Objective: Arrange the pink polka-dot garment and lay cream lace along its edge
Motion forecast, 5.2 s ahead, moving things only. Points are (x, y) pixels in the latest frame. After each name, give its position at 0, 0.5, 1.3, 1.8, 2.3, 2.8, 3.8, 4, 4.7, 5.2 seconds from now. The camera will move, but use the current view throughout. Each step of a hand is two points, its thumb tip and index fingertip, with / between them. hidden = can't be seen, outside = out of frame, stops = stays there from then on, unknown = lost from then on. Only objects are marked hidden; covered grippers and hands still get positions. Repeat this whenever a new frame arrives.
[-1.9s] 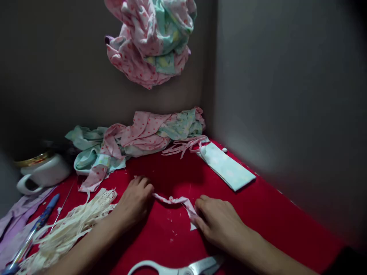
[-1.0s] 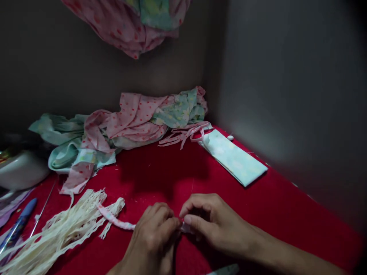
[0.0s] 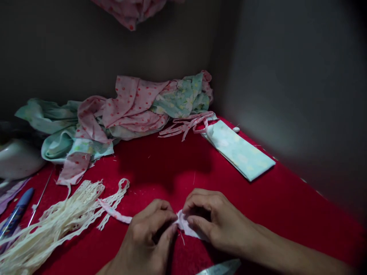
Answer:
narrow pink fabric strip: (179, 220) (176, 220) (180, 219) (170, 226) (170, 227) (169, 226) (182, 236) (178, 224) (176, 218) (176, 218)
left hand: (173, 221)/(182, 227) (172, 216)/(177, 227) (175, 220)/(182, 230) (173, 211)/(170, 217) (173, 213)/(170, 221) (174, 210)/(171, 219) (174, 230)/(180, 240) (169, 227)/(175, 237) (169, 247)/(179, 228) (169, 238)/(177, 228)
right hand: (191, 217)/(183, 219) (194, 216)/(196, 217) (199, 216)/(200, 217) (209, 245)/(198, 226) (196, 224)/(190, 225) (176, 221)/(178, 218) (168, 206)/(172, 222) (180, 209)/(178, 217) (193, 246)/(198, 252) (188, 246)/(197, 237)

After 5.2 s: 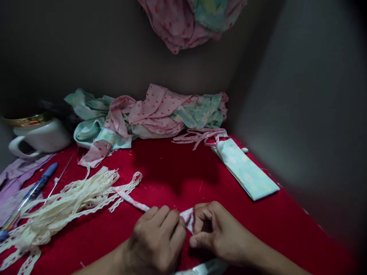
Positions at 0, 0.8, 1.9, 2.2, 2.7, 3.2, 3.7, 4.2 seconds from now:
narrow pink fabric strip: (183, 216) (181, 218) (163, 226) (161, 222) (163, 187) (166, 188) (172, 200) (171, 195)
left hand: (179, 229)/(184, 224) (176, 229)/(178, 240) (120, 193)/(136, 190) (110, 189)/(118, 189) (85, 172)/(92, 173) (86, 182)/(94, 175) (98, 188)/(110, 181) (153, 192)/(151, 201)
right hand: (191, 245)/(200, 237) (191, 235)/(208, 239) (199, 221)/(202, 214) (202, 218)/(206, 224) (235, 205)/(232, 211) (236, 205)/(239, 210) (255, 192)/(245, 189) (205, 192)/(207, 198)

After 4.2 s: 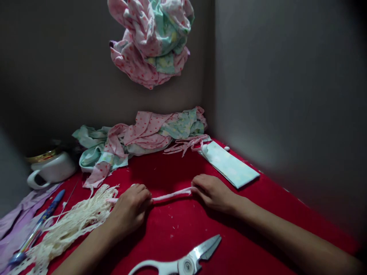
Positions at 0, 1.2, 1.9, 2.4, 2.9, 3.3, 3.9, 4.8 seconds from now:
narrow pink fabric strip: (163, 197) (178, 212) (187, 216) (172, 201) (170, 202) (169, 202) (163, 199) (166, 196)
left hand: (148, 198)/(148, 207) (149, 214)/(145, 227) (183, 214)/(183, 225) (166, 203)/(163, 214) (163, 203)/(153, 212) unknown
right hand: (193, 189)/(196, 195) (200, 212)/(200, 206) (196, 211)/(198, 215) (207, 191)/(207, 195) (208, 183)/(223, 192) (206, 189)/(218, 196) (171, 201)/(177, 207) (194, 191)/(205, 200)

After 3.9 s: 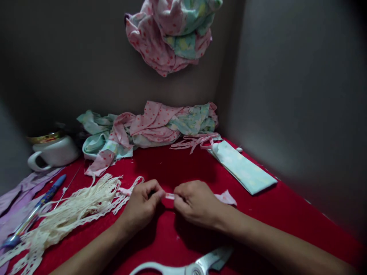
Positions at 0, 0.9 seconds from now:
left hand: (164, 192)/(159, 201) (155, 194)/(157, 198)
right hand: (178, 198)/(185, 206) (205, 191)/(216, 202)

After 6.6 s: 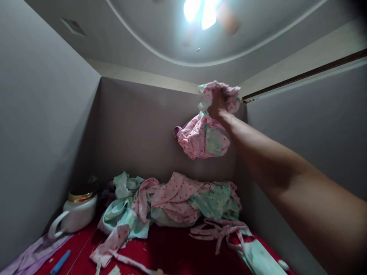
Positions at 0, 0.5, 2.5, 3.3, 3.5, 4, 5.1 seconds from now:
narrow pink fabric strip: hidden outside (171, 254) stops

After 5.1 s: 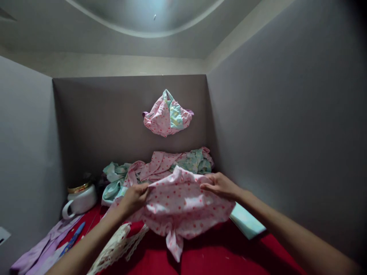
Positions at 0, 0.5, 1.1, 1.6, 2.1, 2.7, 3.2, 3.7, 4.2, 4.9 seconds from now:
pink polka-dot garment with mint trim: (182, 206) (193, 246) (192, 242) (190, 235) (194, 234) (195, 235) (188, 230) (189, 232) (187, 227) (187, 228)
left hand: (153, 189)/(148, 194) (149, 264)/(158, 266) outside/(196, 269) (183, 257)/(188, 255) (193, 250)/(192, 225) (194, 264)/(196, 239) (152, 222)/(160, 212) (153, 231)/(157, 221) (148, 221)/(156, 207) (159, 221)/(163, 224)
right hand: (201, 182)/(207, 189) (237, 231)/(232, 232) (211, 266)/(193, 256) (201, 248)/(197, 250) (187, 202)/(188, 207) (185, 194)/(188, 203) (190, 200)/(177, 192) (186, 201)/(182, 202) (188, 198)/(178, 188) (177, 197)/(175, 198)

